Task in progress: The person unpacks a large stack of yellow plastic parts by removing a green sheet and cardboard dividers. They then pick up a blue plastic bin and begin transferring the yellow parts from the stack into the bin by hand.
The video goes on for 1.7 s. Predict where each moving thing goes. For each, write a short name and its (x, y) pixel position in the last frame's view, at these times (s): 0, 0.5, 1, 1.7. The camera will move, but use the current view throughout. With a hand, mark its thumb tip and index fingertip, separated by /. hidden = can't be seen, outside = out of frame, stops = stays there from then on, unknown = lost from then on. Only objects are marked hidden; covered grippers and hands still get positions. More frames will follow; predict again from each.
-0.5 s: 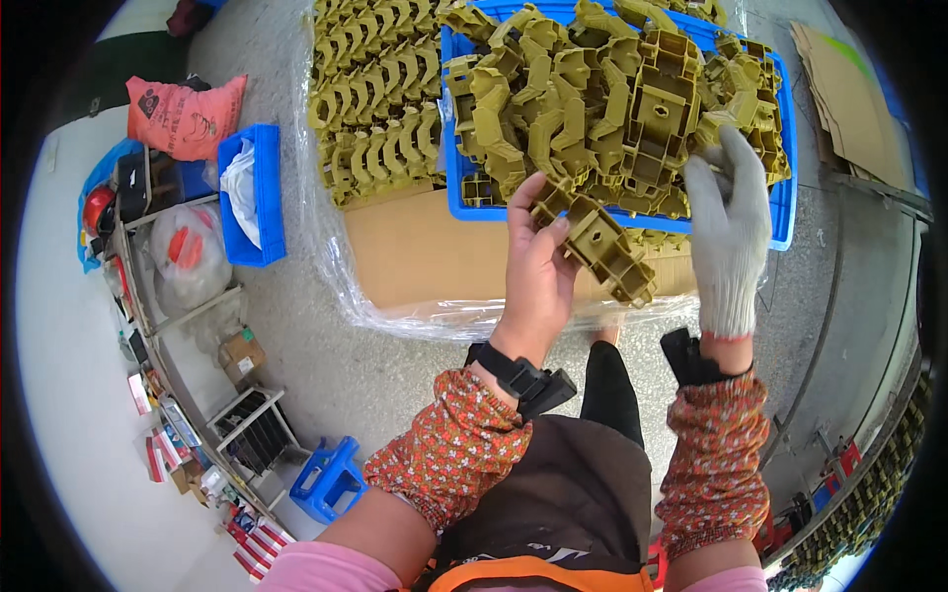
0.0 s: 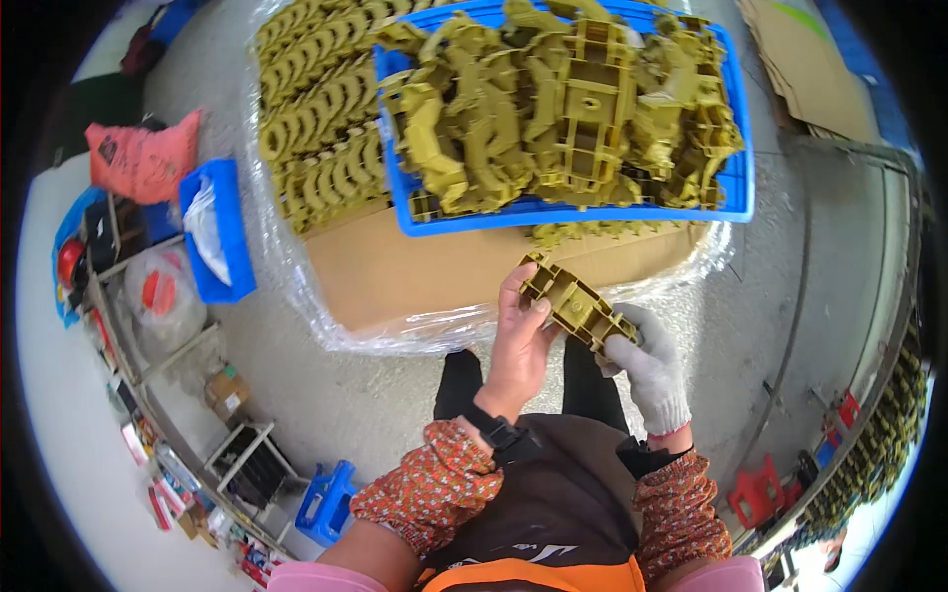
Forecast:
yellow plastic bracket part: (578, 306) (750, 208) (738, 198) (738, 198)
left hand: (545, 304)/(534, 266) (435, 310)/(430, 293) (346, 232)/(340, 224) (373, 126)/(354, 117)
right hand: (615, 340)/(616, 312) (755, 237)/(767, 233) (771, 214)/(781, 206) (746, 154)/(744, 150)

